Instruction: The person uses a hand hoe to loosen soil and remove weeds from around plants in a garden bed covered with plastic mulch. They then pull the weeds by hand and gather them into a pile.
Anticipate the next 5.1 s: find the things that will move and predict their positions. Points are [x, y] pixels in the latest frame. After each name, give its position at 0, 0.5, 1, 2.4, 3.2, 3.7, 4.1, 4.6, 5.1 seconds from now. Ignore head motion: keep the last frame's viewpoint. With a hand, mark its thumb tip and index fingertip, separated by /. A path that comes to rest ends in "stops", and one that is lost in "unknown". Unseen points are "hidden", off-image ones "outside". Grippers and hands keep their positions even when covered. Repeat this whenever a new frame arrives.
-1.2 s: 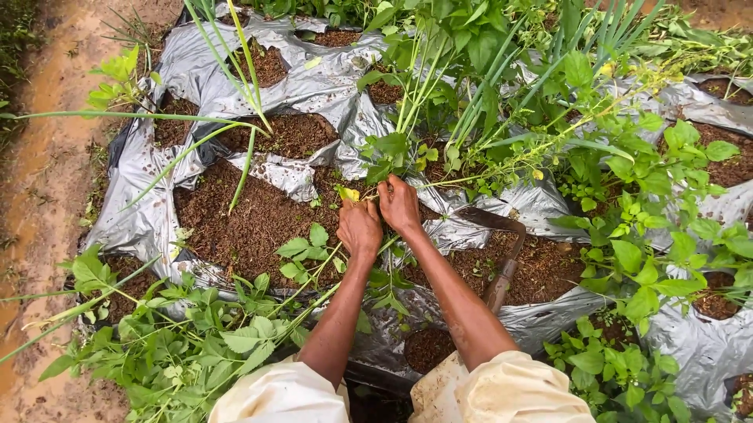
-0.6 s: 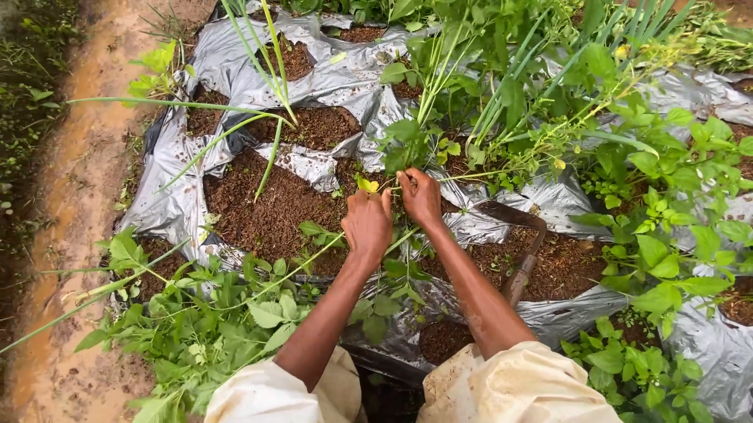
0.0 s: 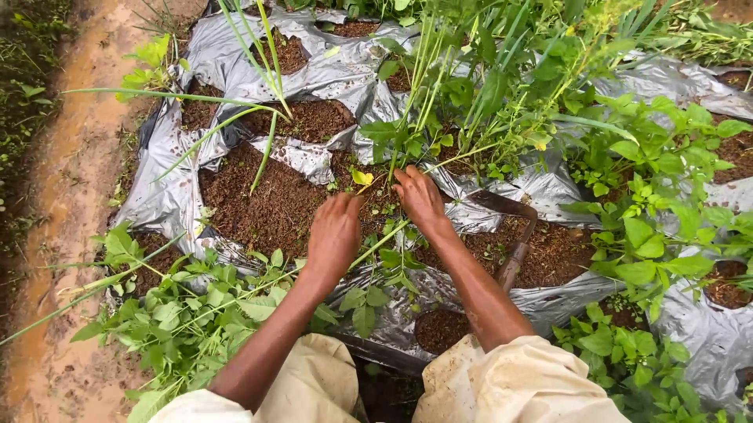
tall branching leafy weed: [418, 82] [409, 61] [362, 69] [217, 198] [227, 227] [233, 159] [233, 227] stops
left hand: [351, 220]/[356, 208] [392, 172]/[389, 172] [386, 172]/[387, 184] [374, 202]/[379, 206] [360, 205]/[365, 210] [381, 193]/[378, 193] [378, 194]/[374, 199] [380, 194]/[376, 200] [382, 193]/[381, 201]
right hand: [397, 186]/[395, 177] [390, 197]/[392, 203] [423, 187]/[427, 199] [413, 188]/[408, 186] [391, 196]/[386, 195] stops

